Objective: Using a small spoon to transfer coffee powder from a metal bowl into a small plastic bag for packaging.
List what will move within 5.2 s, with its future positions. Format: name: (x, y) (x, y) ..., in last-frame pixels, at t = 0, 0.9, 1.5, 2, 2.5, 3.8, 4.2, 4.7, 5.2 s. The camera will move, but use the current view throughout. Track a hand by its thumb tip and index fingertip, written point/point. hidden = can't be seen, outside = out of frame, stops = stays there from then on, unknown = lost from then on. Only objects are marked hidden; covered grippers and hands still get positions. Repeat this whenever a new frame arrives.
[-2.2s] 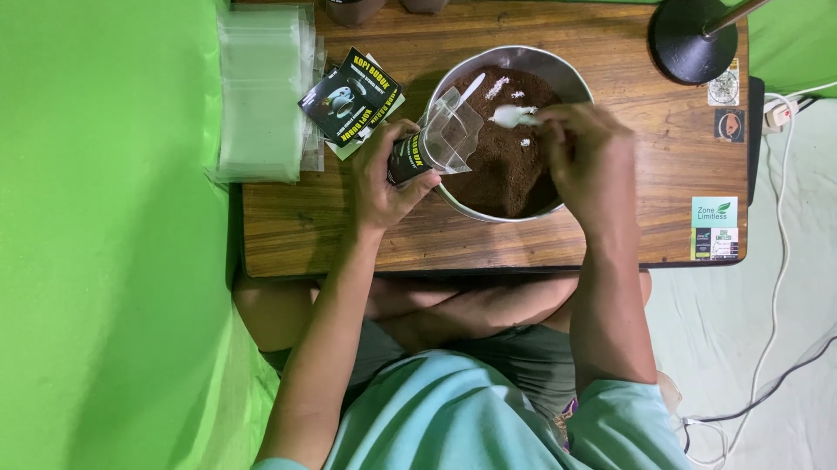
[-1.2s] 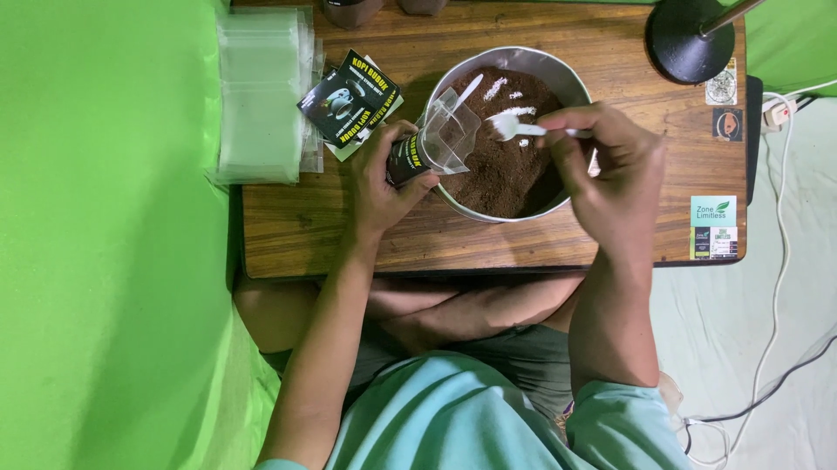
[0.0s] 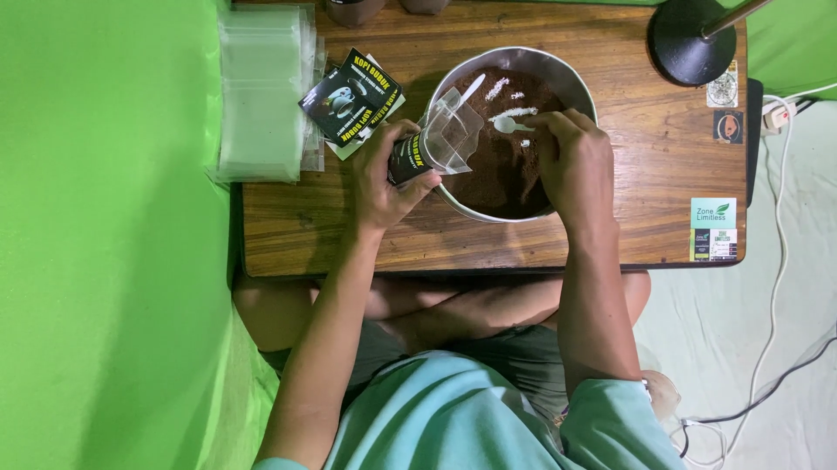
small white plastic spoon: (513, 125) (543, 116) (482, 130) (530, 105) (513, 135) (506, 113) (519, 123) (526, 121) (489, 126)
right hand: (543, 132)/(529, 128) (582, 130)/(575, 114) (529, 133)/(510, 130) (570, 114)/(552, 112) (539, 140)/(523, 135) (562, 123)/(532, 116) (550, 128)/(531, 125) (563, 124)/(546, 116) (537, 128)/(513, 121)

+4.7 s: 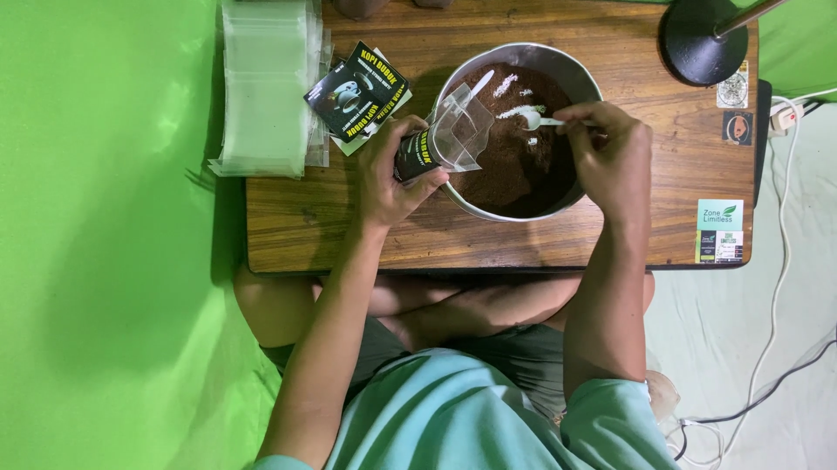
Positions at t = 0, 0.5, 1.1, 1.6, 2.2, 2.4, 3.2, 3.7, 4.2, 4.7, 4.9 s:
small white plastic spoon: (539, 120) (502, 124) (497, 121) (526, 110) (510, 125) (506, 136) (487, 108) (526, 89) (533, 103) (518, 122) (519, 116)
clear plastic bag with black coffee label: (438, 142) (439, 143) (437, 142) (440, 142) (431, 141) (429, 144) (422, 143) stops
left hand: (453, 174)/(430, 130) (453, 172)/(428, 130) (453, 170)/(428, 127) (454, 168)/(430, 124) (442, 173)/(419, 122) (439, 175)/(417, 123) stops
right hand: (576, 123)/(559, 116) (551, 128)/(527, 120) (550, 127)/(522, 123) (561, 126)/(543, 113) (536, 135)/(530, 128) (532, 139)/(528, 136) (519, 106)/(504, 110) (551, 98)/(539, 95) (559, 112)/(548, 109) (547, 126)/(530, 125) (549, 127)/(536, 122)

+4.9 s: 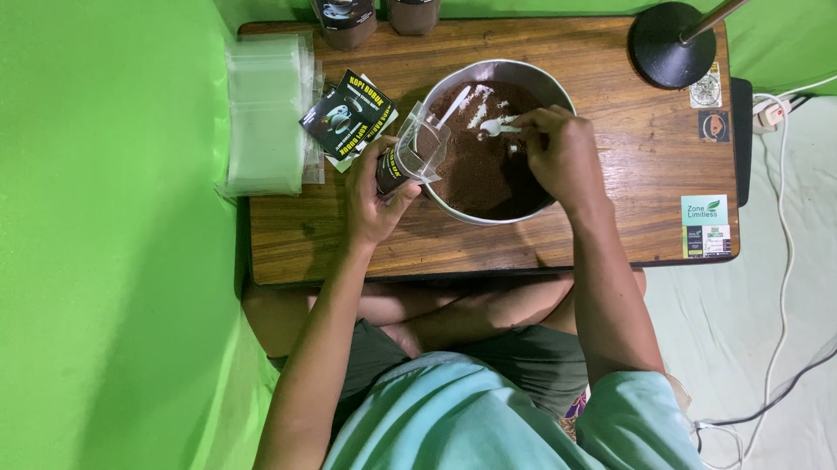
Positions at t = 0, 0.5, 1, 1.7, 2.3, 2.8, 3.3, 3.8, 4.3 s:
small white plastic spoon: (500, 128) (499, 119) (456, 138) (493, 133) (512, 113) (450, 137) (449, 136) (497, 119) (491, 134)
right hand: (529, 136)/(516, 132) (540, 121)/(526, 117) (507, 147)/(477, 140) (523, 134)/(506, 133) (549, 115)/(533, 108) (502, 146)/(473, 136) (506, 142)/(471, 135) (531, 127)/(512, 122) (519, 141)/(503, 136)

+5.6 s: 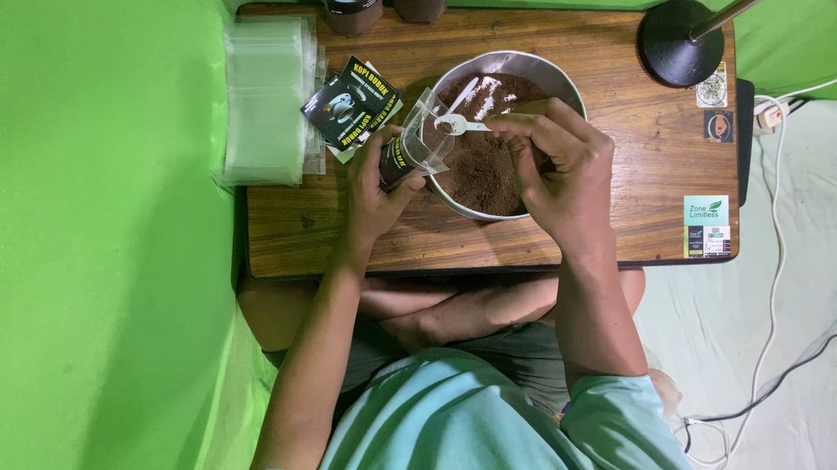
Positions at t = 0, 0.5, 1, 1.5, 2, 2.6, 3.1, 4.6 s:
small white plastic spoon: (464, 125) (503, 114) (503, 128) (503, 119) (464, 129) (505, 106) (497, 129) (507, 109)
right hand: (517, 131)/(491, 127) (542, 120)/(520, 116) (536, 135)/(520, 127) (542, 128)/(536, 118) (520, 137)/(493, 130) (545, 120)/(527, 112) (526, 133)/(513, 127) (542, 109)/(530, 104)

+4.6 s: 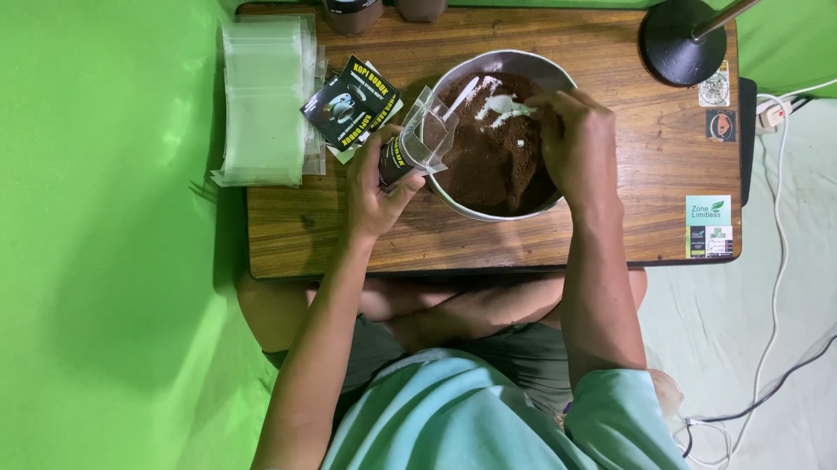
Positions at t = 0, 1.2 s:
small white plastic spoon: (509, 106) (469, 128)
right hand: (543, 106)/(532, 101) (521, 133)/(495, 127)

